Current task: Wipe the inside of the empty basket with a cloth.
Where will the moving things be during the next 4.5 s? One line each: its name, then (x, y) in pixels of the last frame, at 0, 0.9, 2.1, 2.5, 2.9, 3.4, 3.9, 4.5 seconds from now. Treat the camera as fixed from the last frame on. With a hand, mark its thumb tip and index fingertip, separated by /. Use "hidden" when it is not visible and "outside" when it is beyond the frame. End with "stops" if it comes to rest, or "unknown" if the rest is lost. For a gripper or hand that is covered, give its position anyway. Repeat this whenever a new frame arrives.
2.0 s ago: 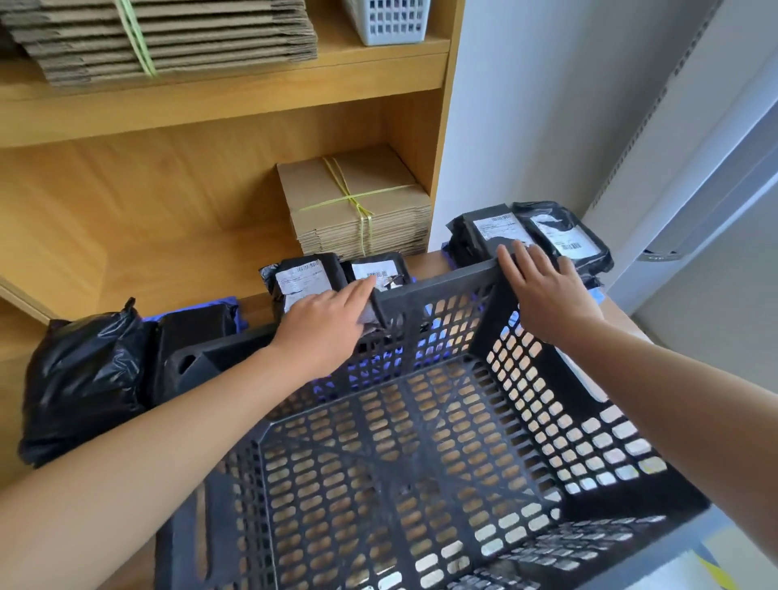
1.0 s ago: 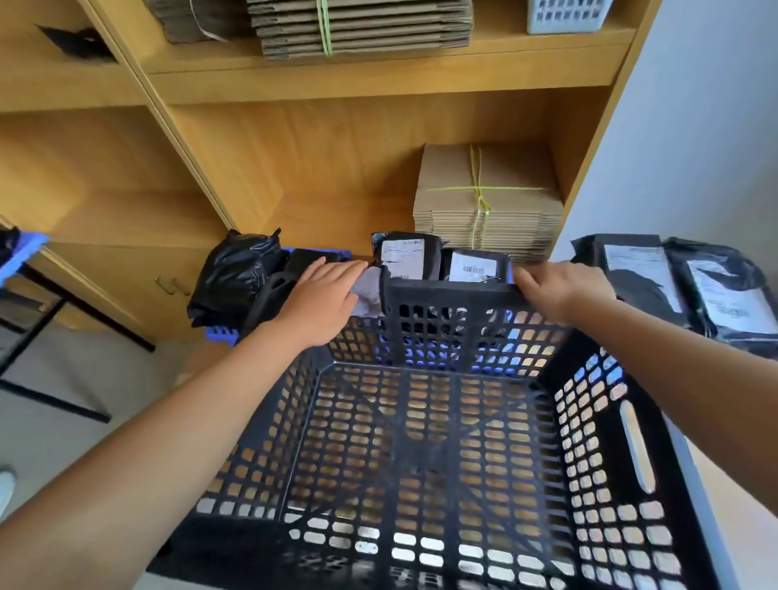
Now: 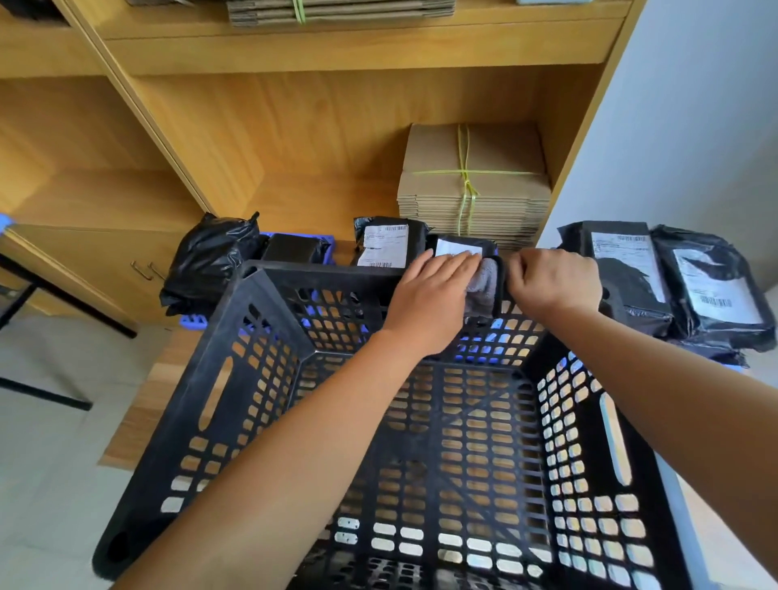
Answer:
black plastic basket: (407, 438) (400, 437) (414, 431) (400, 433) (390, 429) stops
gray and pink cloth: (481, 287) (318, 279) (472, 292) (439, 294) (425, 293) (359, 289) (338, 287) (420, 292)
left hand: (457, 290)/(472, 250) (300, 274)/(319, 240) (444, 279)/(470, 240) (267, 302)/(224, 258) (243, 310)/(245, 307) stops
right hand: (518, 252)/(530, 281) (520, 258)/(533, 290) (492, 272)/(500, 245) (427, 288)/(421, 253) (417, 286)/(432, 273) (349, 282)/(365, 269) (333, 280)/(332, 257) (415, 288)/(422, 270)

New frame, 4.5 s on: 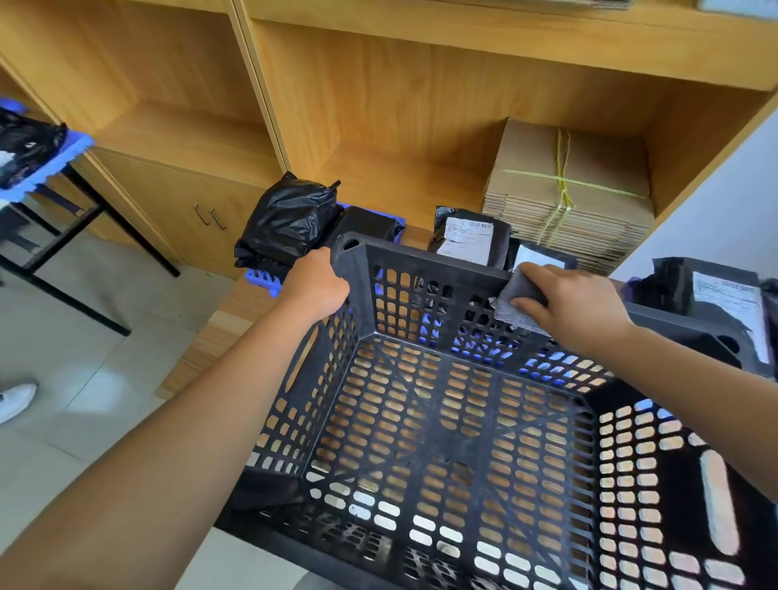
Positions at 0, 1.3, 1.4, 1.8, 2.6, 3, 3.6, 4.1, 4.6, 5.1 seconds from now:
black plastic basket: (464, 432) (463, 432) (463, 430) (462, 426) (431, 423) (406, 415) (422, 421) (442, 424) (457, 431) (462, 434)
gray and pink cloth: (520, 300) (469, 286) (479, 289) (427, 278) (382, 246) (370, 261) (342, 269) (368, 265) (356, 262) (342, 274)
left hand: (335, 280)/(335, 276) (333, 283)/(337, 278) (334, 283)/(337, 276) (335, 281)/(336, 275) (362, 259)/(346, 218) (355, 229)/(358, 220) (344, 237)/(344, 193) (358, 270)/(346, 226) (357, 249)/(345, 234) (345, 276)/(329, 234)
right hand: (517, 295)/(527, 279) (468, 284)/(459, 252) (479, 288)/(470, 255) (427, 271)/(439, 259) (389, 231)/(380, 237) (373, 228)/(372, 214) (371, 262)/(381, 265) (397, 281)/(412, 245) (400, 274)/(415, 262) (404, 272)/(415, 260)

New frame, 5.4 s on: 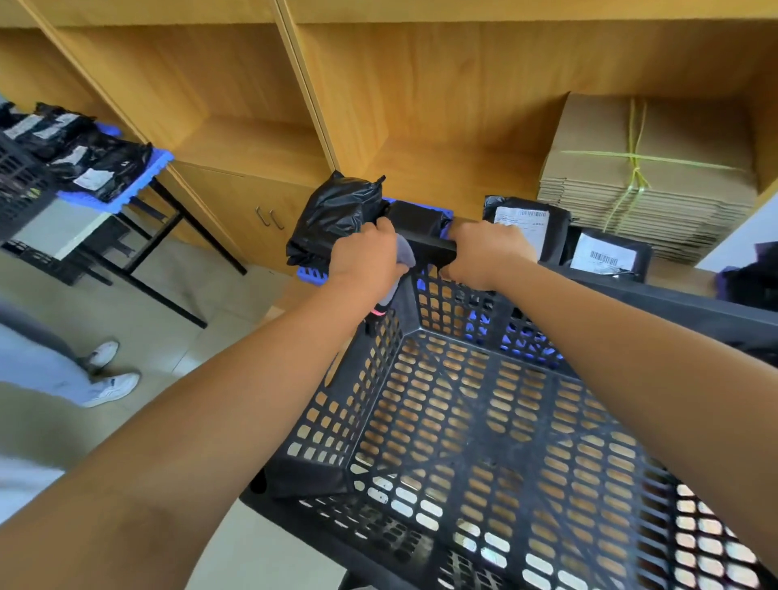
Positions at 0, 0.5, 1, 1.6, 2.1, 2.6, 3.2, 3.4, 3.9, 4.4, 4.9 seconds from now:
gray and pink cloth: (394, 268) (382, 274) (349, 335) (380, 290) (351, 336) (342, 354) (378, 283) (366, 304) (321, 391) (310, 416) (355, 326)
left hand: (404, 259)/(378, 224) (393, 244)/(378, 244) (352, 317)/(338, 289) (376, 264)/(362, 248) (349, 321)/(333, 277) (341, 334)/(326, 297) (372, 267)/(360, 266) (363, 276)/(349, 271) (320, 362)/(312, 325) (315, 382)/(304, 376) (353, 302)/(366, 283)

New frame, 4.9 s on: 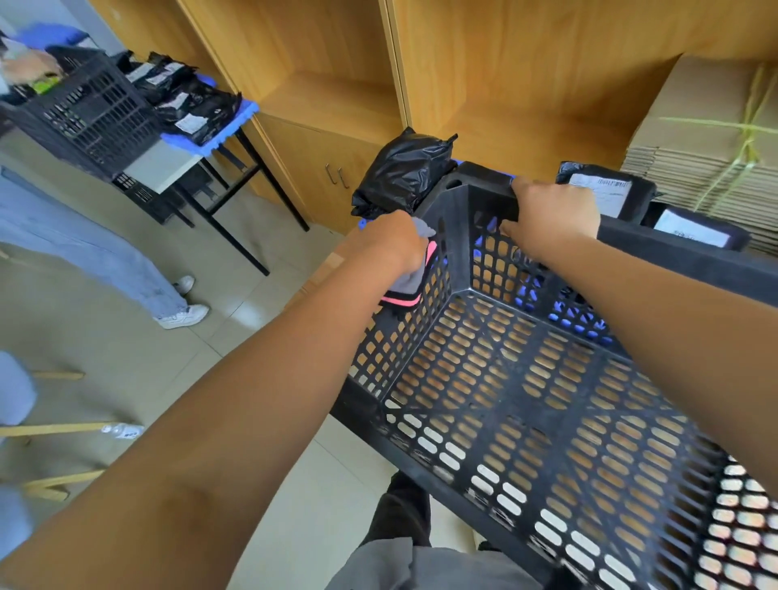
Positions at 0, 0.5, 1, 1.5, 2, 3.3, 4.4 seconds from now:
black plastic basket: (553, 395) (547, 400) (531, 391) (531, 391) (532, 391) (540, 413) (535, 433)
gray and pink cloth: (411, 265) (364, 300) (339, 348) (310, 351) (310, 339) (302, 392) (427, 463)
left hand: (413, 241)/(427, 227) (384, 299)/(367, 241) (329, 327)/(334, 318) (367, 252)/(375, 254) (396, 271)/(417, 243) (391, 273)/(416, 245) (351, 338)/(374, 340)
right hand: (508, 219)/(527, 197) (477, 234)/(488, 184) (329, 309)/(334, 313) (303, 301)/(310, 339) (295, 345)/(314, 360) (311, 373)/(322, 412) (354, 413)/(358, 427)

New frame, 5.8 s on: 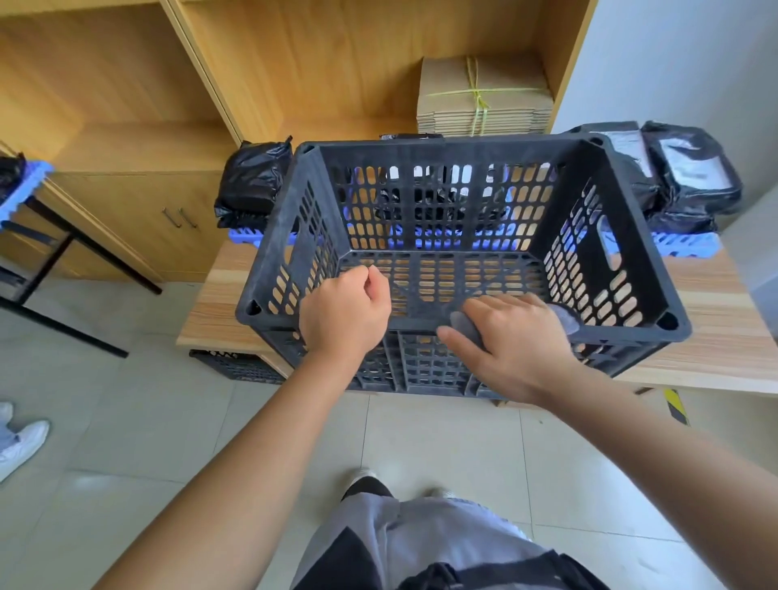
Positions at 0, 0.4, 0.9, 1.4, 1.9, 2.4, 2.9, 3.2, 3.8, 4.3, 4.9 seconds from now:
black plastic basket: (452, 262) (453, 262) (448, 265) (432, 270) (432, 270) (419, 266) (446, 270) (456, 266) (451, 259) (449, 265) (454, 259)
gray and pink cloth: (511, 321) (492, 314) (606, 313) (733, 287) (675, 277) (651, 295) (650, 299) (645, 295) (609, 203) (637, 272) (618, 217)
left hand: (366, 268)/(360, 306) (359, 265)/(359, 301) (355, 263)/(356, 301) (422, 232)/(429, 258) (567, 223)/(569, 239) (559, 153)/(571, 130) (552, 161)/(553, 146) stops
right hand: (444, 324)/(476, 336) (403, 298)/(429, 332) (566, 295)/(585, 334) outside (723, 254)/(680, 307) (646, 306)/(669, 274) (641, 296)/(648, 292) (636, 270)/(640, 281) (616, 198)/(620, 201) (622, 281)/(647, 245) (613, 232)/(623, 229)

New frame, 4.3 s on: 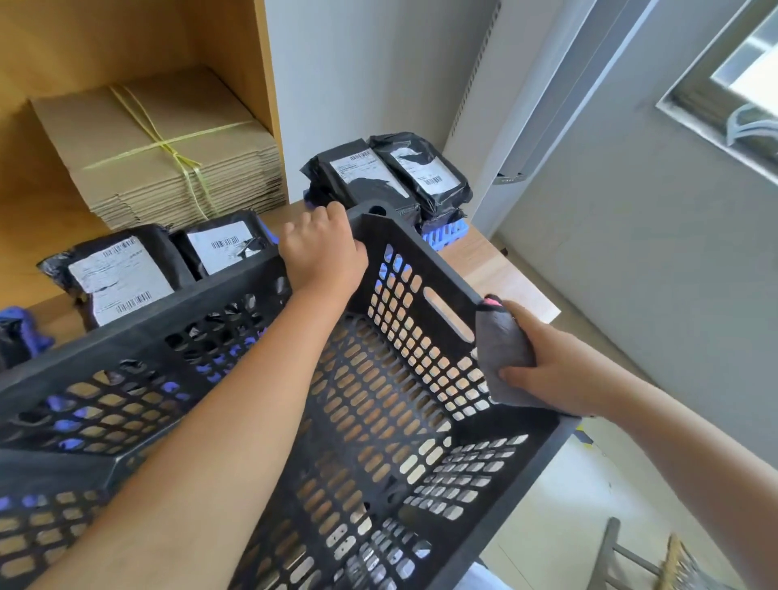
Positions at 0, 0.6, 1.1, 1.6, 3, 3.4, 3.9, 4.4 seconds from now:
black plastic basket: (298, 420) (301, 412) (297, 421) (304, 430) (289, 450) stops
gray and pink cloth: (503, 353) (453, 298) (380, 226) (379, 214) (454, 368) (410, 377) (414, 332) (336, 377)
left hand: (347, 236)/(329, 219) (345, 239)/(333, 224) (343, 235)/(340, 214) (319, 264)/(322, 254) (408, 263)/(406, 270) (381, 349)/(387, 335) (409, 294)/(403, 277) (330, 341)/(336, 349)
right hand: (500, 370)/(492, 317) (453, 310)/(470, 316) (390, 237)/(387, 247) (379, 219)/(392, 220) (484, 323)/(448, 324) (439, 349)/(403, 335) (397, 307)/(412, 305) (419, 276)/(395, 274)

